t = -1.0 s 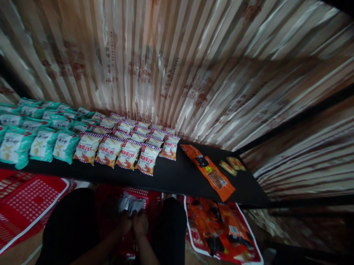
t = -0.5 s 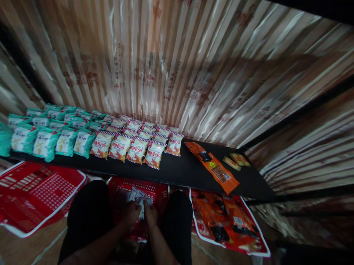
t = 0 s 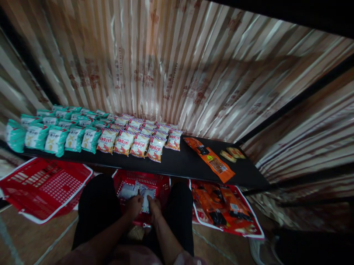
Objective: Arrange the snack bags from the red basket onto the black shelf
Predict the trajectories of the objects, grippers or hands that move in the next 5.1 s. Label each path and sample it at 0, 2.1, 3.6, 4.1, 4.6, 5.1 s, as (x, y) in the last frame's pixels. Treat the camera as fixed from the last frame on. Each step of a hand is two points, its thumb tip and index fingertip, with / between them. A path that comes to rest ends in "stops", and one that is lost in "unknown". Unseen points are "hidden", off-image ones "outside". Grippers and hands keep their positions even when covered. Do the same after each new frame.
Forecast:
left hand: (140, 198)/(143, 202) (137, 195)/(138, 199) (149, 218)/(147, 196) (143, 207)/(144, 195) (140, 197)/(143, 195) (141, 193)/(143, 199)
right hand: (147, 196)/(148, 197) (145, 194)/(144, 198) (151, 193)/(148, 200) (149, 192)/(145, 201) (148, 191)/(156, 185) (146, 191)/(144, 196)

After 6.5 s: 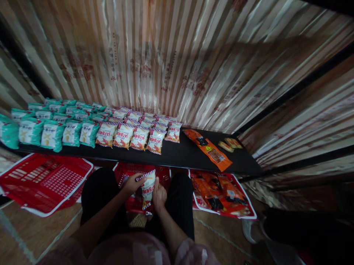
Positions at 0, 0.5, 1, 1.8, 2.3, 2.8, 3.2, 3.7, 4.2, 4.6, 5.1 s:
white and red snack bag with striped edges: (148, 189) (149, 186) (150, 183) (159, 177) (166, 171) (172, 160) (178, 155) (180, 149) (179, 146) (180, 142) (179, 136)
left hand: (146, 178)/(145, 177) (147, 179)/(147, 183) (143, 176)/(146, 180) (151, 175)/(151, 171) (159, 173)/(158, 167) (166, 162)/(165, 158) (172, 157)/(170, 154) (173, 155)/(171, 151) (173, 152)/(172, 148) (173, 153)/(172, 146) (174, 153)/(175, 144)
right hand: (157, 180)/(152, 186) (160, 179)/(152, 187) (160, 179)/(151, 184) (167, 172)/(160, 174) (176, 167)/(166, 169) (180, 164)/(170, 166) (183, 159)/(175, 163) (186, 153)/(179, 158) (184, 149)/(180, 150) (184, 146)/(181, 147) (182, 141)/(180, 142)

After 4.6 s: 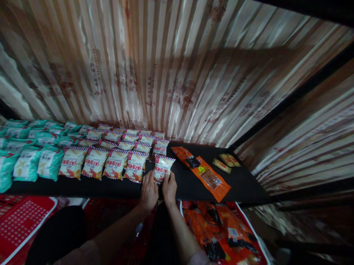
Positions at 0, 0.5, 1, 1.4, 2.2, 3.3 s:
white and red snack bag with striped edges: (162, 168) (162, 160) (159, 157) stops
left hand: (154, 181)/(154, 171) (157, 180)/(158, 168) (155, 175)/(155, 164) (156, 176)/(155, 164) (157, 177)/(155, 165) (153, 199)/(157, 191)
right hand: (168, 172)/(166, 171) (166, 164)/(165, 164) (164, 161)/(163, 159) (163, 162)/(166, 157) (162, 163)/(163, 158) (160, 183)/(160, 175)

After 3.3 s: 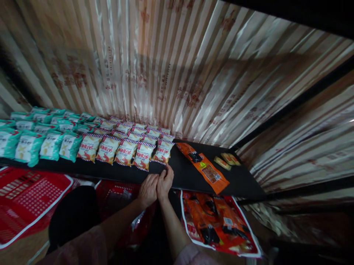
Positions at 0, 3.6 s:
right hand: (166, 171)/(165, 165) (130, 204)/(129, 210)

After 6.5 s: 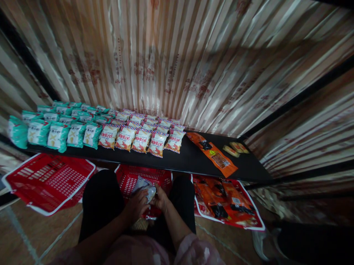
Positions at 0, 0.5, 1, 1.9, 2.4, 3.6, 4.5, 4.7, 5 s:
white and red snack bag with striped edges: (149, 194) (149, 194) (148, 193) (147, 189) (147, 191) (153, 188) (154, 181) (154, 178) (155, 178)
left hand: (147, 205)/(149, 201) (145, 201)/(148, 192) (145, 196)/(147, 189) (148, 188)/(151, 185) unknown
right hand: (155, 183)/(151, 189) (154, 183)/(149, 189) (154, 181)/(154, 180) (151, 184)/(149, 190) (157, 181)/(151, 188) (166, 181)/(156, 187) (168, 177)/(156, 182) unknown

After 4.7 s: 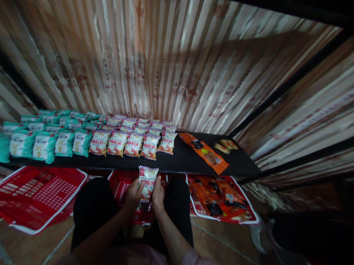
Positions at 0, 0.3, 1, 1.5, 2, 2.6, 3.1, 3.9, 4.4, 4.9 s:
white and red snack bag with striped edges: (148, 182) (148, 182) (163, 174) (170, 168) (171, 160) (173, 151) (172, 149) (168, 147) stops
left hand: (143, 182)/(144, 183) (145, 180)/(146, 181) (158, 184)/(155, 176) (164, 176)/(164, 171) (164, 167)/(163, 162) (166, 166)/(165, 157) (168, 168)/(167, 156) (165, 166)/(164, 154) stops

